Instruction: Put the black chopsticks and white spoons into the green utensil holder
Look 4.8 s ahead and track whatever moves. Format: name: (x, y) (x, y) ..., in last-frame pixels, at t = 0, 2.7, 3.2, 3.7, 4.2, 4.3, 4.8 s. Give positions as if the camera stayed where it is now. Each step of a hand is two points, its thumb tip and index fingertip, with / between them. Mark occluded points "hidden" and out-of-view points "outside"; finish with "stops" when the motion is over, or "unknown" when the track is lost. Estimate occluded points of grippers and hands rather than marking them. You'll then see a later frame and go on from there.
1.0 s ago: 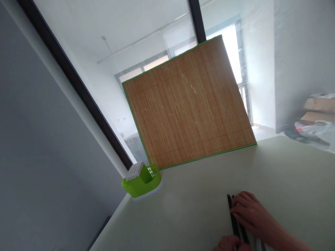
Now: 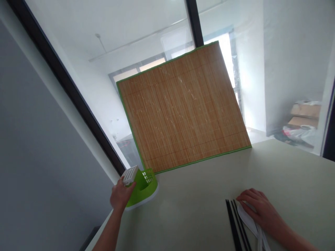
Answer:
green utensil holder: (139, 188) (222, 178) stops
pair of black chopsticks: (233, 228) hidden (233, 230) (229, 231) (229, 233) (229, 233) (218, 234)
pair of black chopsticks: (240, 228) hidden (235, 231) (232, 229) (235, 238) stops
right hand: (241, 202)/(237, 202) (240, 208)/(236, 208) (239, 209)/(235, 209) (240, 209)/(235, 209) stops

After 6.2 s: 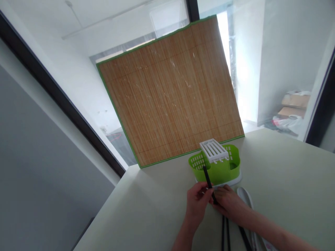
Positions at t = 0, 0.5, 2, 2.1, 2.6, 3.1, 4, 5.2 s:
pair of black chopsticks: (210, 185) (210, 185) (201, 154) stops
pair of black chopsticks: (226, 227) (226, 227) (226, 227) (226, 227) (226, 227) (225, 217) (211, 207) (212, 192)
left hand: (213, 190)/(213, 187) (210, 187)/(211, 185) (199, 144)/(198, 144) (199, 144)/(199, 145) (194, 143)/(193, 143) (225, 229)/(219, 212) (208, 210)/(209, 210) (215, 196)/(215, 193)
right hand: (214, 204)/(213, 205) (215, 204)/(214, 204) (220, 197)/(219, 200) (220, 197)/(220, 200) (221, 197)/(221, 200) (222, 193)/(222, 197) (222, 197)/(226, 202) (216, 212)/(213, 210)

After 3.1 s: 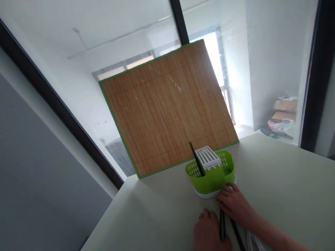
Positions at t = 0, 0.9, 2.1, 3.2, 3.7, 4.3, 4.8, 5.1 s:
pair of black chopsticks: (222, 225) (207, 214) (207, 199) (197, 192) (188, 159) (195, 161) stops
left hand: (223, 238)/(217, 221) (205, 219)/(206, 218) (210, 203)/(210, 200) (195, 188)/(195, 184) (186, 153)/(185, 152) (193, 158)/(191, 157) (223, 222)/(220, 211) (246, 248)/(231, 229)
right hand: (219, 200)/(219, 205) (218, 204)/(222, 209) (213, 220)/(210, 218) (215, 221)/(213, 216) (216, 213)/(214, 213) (217, 209)/(219, 213) (221, 193)/(220, 196) (222, 193)/(220, 195)

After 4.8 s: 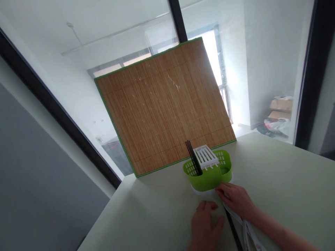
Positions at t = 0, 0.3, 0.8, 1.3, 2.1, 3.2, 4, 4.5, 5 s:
pair of black chopsticks: (232, 226) (232, 226) (204, 216) (203, 215) (206, 204) (172, 154) (192, 160) stops
left hand: (220, 218)/(217, 208) (242, 243)/(228, 226) (199, 222)/(200, 218) (207, 212)/(204, 210) (209, 207)/(210, 206) (169, 150)/(167, 147) (190, 156)/(189, 155) (178, 162)/(176, 160) (191, 192)/(193, 189)
right hand: (218, 190)/(218, 193) (219, 191)/(218, 192) (218, 196)/(216, 198) (215, 231)/(211, 226) (212, 220)/(209, 221) (215, 212)/(211, 211) (215, 211)/(215, 215) (220, 196)/(219, 198) (227, 202)/(225, 201)

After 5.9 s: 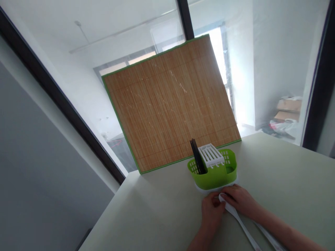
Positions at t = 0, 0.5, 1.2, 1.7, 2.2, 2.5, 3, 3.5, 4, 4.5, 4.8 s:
white spoon: (230, 208) (216, 196) (191, 153) (193, 160) (194, 164) stops
white spoon: (239, 219) (239, 219) (239, 219) (239, 219) (239, 219) (239, 219) (239, 225) (216, 195) (219, 197) (188, 157) (191, 161)
left hand: (224, 202)/(224, 195) (205, 189)/(205, 185) (182, 145)/(181, 143) (188, 154)/(188, 154) (190, 160)/(189, 157) (191, 171)/(191, 168) (233, 211)/(232, 212) (207, 188)/(207, 188) (213, 196)/(216, 194) (182, 152)/(181, 151) (187, 156)/(187, 157)
right hand: (222, 194)/(223, 198) (218, 205)/(220, 206) (220, 209)/(220, 208) (221, 209)/(221, 208) (221, 208)/(222, 209) (223, 197)/(221, 199) (224, 191)/(223, 195) (217, 206)/(218, 204) (218, 205)/(219, 208) (229, 186)/(226, 188) (232, 187)/(229, 189)

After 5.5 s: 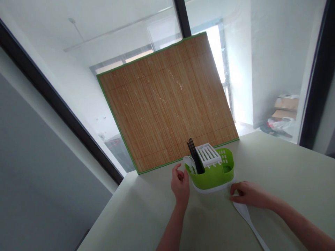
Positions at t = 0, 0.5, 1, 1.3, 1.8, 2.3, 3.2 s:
white spoon: (246, 215) (229, 206) (215, 201) (211, 197) (179, 168) (187, 165) (188, 165)
left hand: (185, 171)/(180, 165) (223, 208)/(223, 201) (217, 202)/(219, 204) (215, 199)/(216, 203) (184, 169)/(185, 171) (187, 163)/(187, 165) (227, 223)/(230, 217)
right hand: (235, 198)/(233, 197) (224, 186)/(224, 188) (219, 198)/(213, 193) (215, 199)/(214, 200) (216, 200)/(212, 199) (217, 203)/(212, 204) (224, 177)/(226, 163)

